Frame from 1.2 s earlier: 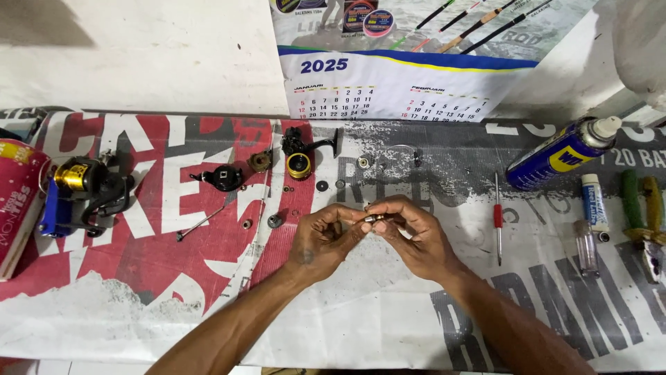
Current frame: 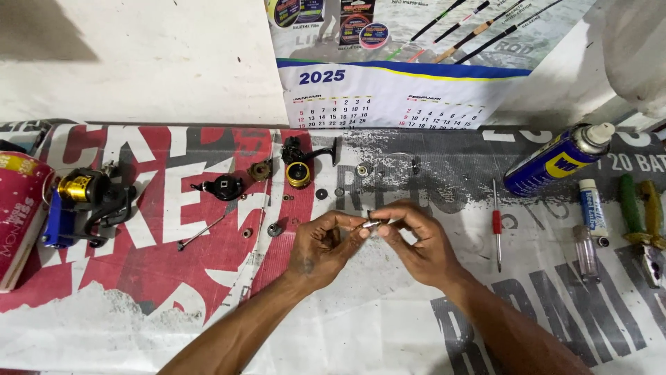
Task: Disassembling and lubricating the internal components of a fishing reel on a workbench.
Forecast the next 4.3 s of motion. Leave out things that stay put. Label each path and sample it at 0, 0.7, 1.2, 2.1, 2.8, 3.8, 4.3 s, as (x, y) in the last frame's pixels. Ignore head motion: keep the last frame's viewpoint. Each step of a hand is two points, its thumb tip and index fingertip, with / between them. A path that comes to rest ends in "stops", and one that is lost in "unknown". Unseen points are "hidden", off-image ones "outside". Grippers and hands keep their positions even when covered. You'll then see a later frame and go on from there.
small metal pinion gear with bearing: (370, 224) (372, 223) (371, 223) (368, 229) (371, 224) (364, 238) (365, 239)
right hand: (382, 228)/(375, 214) (373, 230)/(367, 215) (379, 227)/(371, 212) (377, 231)/(375, 221) (374, 231)/(371, 207) (367, 245)/(363, 225) (366, 244)/(362, 228)

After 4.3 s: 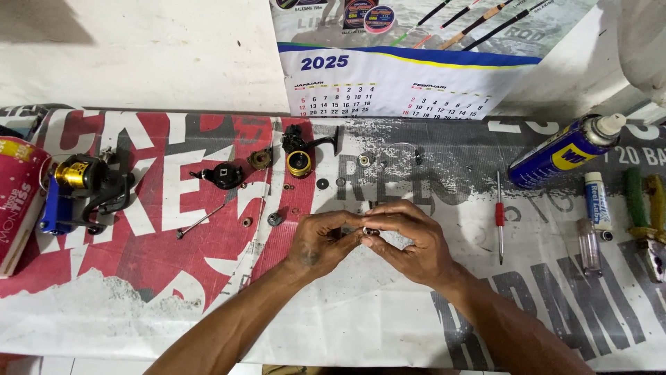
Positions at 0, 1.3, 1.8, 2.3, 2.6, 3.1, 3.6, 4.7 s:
left hand: (368, 226)/(370, 223) (368, 229)/(370, 221) (367, 227)/(369, 225) (364, 228)/(369, 222) (368, 232)/(369, 226) (363, 223)/(369, 220) (361, 219)/(356, 234) (362, 221)/(362, 215)
right hand: (368, 236)/(365, 220) (366, 237)/(370, 212) (368, 235)/(364, 221) (374, 229)/(362, 220) (368, 241)/(362, 218) (380, 223)/(372, 211) (374, 227)/(369, 211) (378, 226)/(375, 204)

